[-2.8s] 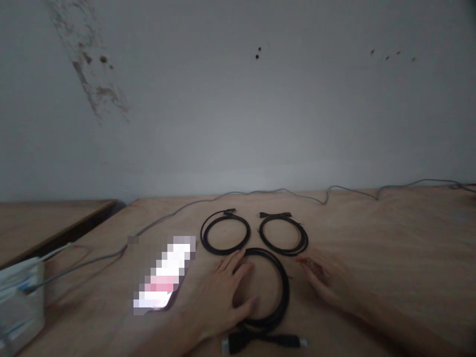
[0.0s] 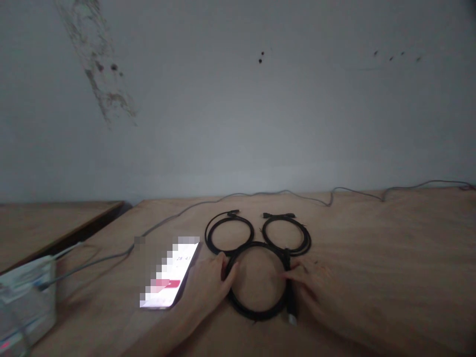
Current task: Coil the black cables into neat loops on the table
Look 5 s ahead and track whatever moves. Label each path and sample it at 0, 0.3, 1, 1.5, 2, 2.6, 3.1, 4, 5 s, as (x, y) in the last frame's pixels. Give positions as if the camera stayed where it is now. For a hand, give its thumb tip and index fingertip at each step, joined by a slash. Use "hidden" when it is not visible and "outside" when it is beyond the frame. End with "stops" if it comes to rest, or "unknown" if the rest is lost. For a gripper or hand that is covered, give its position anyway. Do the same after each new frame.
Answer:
coiled black cable: (257, 281) (265, 261) (271, 259) (277, 257) (277, 249) (284, 233) stops
coiled black cable: (230, 234) (230, 234) (230, 234) (230, 234) (230, 234) (230, 234) (229, 234) (236, 279) (240, 304)
left hand: (235, 262)/(226, 274) (240, 262)/(235, 269) (239, 269)/(239, 275) (239, 272)/(232, 285) (240, 271)/(234, 284) (236, 270)/(238, 269) (238, 271)/(237, 253) (233, 260)/(234, 253) (231, 265)/(234, 246)
right hand: (301, 281)/(279, 276) (298, 256)/(282, 250) (270, 292)/(263, 280) (284, 283)/(272, 276) (302, 267)/(288, 264) (311, 246)/(295, 238) (301, 247)/(295, 241) (318, 266)/(315, 269) (316, 271)/(310, 276)

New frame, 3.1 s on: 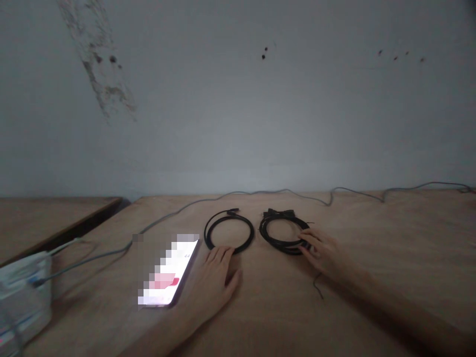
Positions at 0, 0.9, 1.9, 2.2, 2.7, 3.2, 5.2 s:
coiled black cable: (229, 232) (236, 278) (240, 303) (238, 307) (239, 307) (241, 305) (261, 313)
thin black twist tie: (317, 285) (321, 281) (316, 278) (311, 277) (312, 261) (314, 258) (297, 280)
left hand: (238, 269)/(237, 251) (233, 258)/(234, 251) (231, 263)/(234, 244) (229, 261)/(228, 252) (228, 261)/(223, 259) (230, 260)/(235, 254) (242, 266)/(246, 261)
right hand: (301, 246)/(296, 240) (319, 266)/(316, 268) (316, 270)/(310, 275) (312, 268)/(306, 273) (310, 258)/(304, 261) (311, 256)/(305, 258) (298, 273)/(297, 279)

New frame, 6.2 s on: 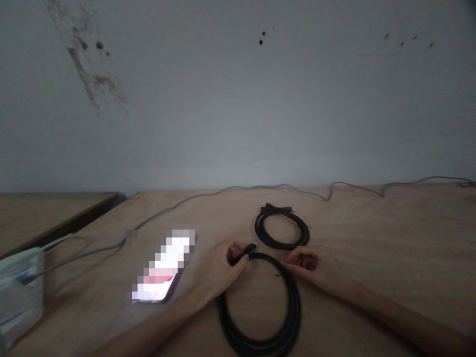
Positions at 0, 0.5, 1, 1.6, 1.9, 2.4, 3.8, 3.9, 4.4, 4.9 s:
coiled black cable: (260, 304) (258, 308) (258, 310) (259, 309) (260, 311) (260, 309) (263, 308) (266, 309) (274, 311) (277, 311)
left hand: (247, 254)/(244, 258) (248, 258)/(241, 262) (249, 260)/(243, 267) (248, 260)/(243, 264) (248, 261)/(243, 263) (247, 261)/(243, 265) (251, 255)/(252, 252) (251, 255)/(251, 254) (253, 267)/(250, 256) (252, 274)/(252, 263)
right hand: (286, 264)/(287, 266) (288, 265)/(288, 268) (290, 269)/(283, 270) (287, 274)/(277, 258) (283, 279)/(275, 266) (280, 267)/(278, 271) (281, 266)/(286, 271) (282, 266)/(288, 272) (287, 268)/(279, 266) (290, 268)/(278, 263)

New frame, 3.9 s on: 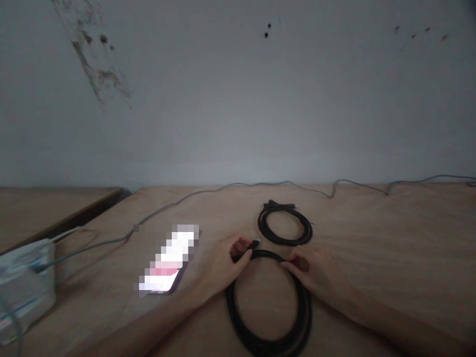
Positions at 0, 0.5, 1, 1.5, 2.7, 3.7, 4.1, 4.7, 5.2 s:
coiled black cable: (269, 302) (277, 305) (279, 305) (273, 305) stops
left hand: (254, 250)/(255, 249) (256, 262)/(253, 252) (255, 269)/(255, 258) (252, 264)/(257, 259) stops
right hand: (285, 262)/(290, 268) (290, 264)/(282, 262) (293, 264)/(280, 259) (291, 266)/(284, 268) (294, 265)/(281, 258) (294, 266)/(288, 268) (300, 269)/(291, 265) (296, 266)/(291, 268) (296, 268)/(290, 272)

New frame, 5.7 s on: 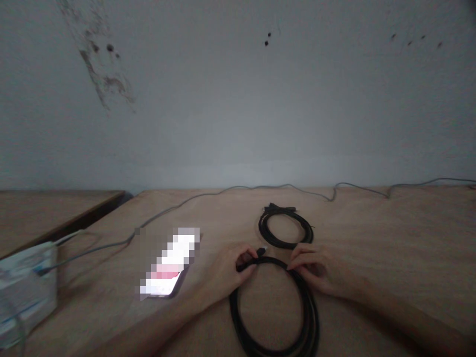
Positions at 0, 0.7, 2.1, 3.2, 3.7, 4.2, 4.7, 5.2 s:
coiled black cable: (274, 309) (274, 309) (274, 309) (275, 308) (272, 307) (260, 298) (263, 299) (263, 289)
left hand: (253, 268)/(258, 263) (253, 267)/(258, 262) (253, 267)/(257, 263) (252, 268)/(258, 263) (249, 267)/(258, 261) (229, 271)/(238, 254) (233, 269)/(236, 252) (235, 265)/(234, 258)
right hand: (297, 268)/(289, 274) (291, 265)/(296, 270) (292, 267)/(292, 271) (295, 269)/(286, 275) (305, 244)/(299, 245) unknown

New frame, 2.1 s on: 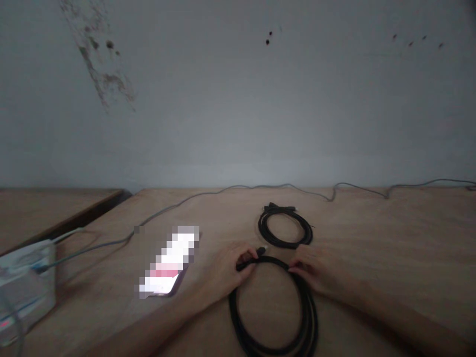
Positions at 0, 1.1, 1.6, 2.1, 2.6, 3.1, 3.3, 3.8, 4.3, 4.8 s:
coiled black cable: (274, 308) (274, 308) (272, 307) (259, 297) (262, 299) (263, 289) (263, 290) (262, 290) (258, 286) (259, 287)
left hand: (253, 267)/(257, 262) (252, 268)/(258, 263) (249, 267)/(258, 261) (229, 270)/(238, 254) (233, 269)/(235, 251) (235, 264)/(234, 257) (245, 275)/(241, 268) (249, 284)/(238, 283) (255, 295)/(239, 293) (244, 260)/(242, 247)
right hand: (292, 267)/(292, 271) (295, 269)/(286, 275) (305, 244)/(299, 245) unknown

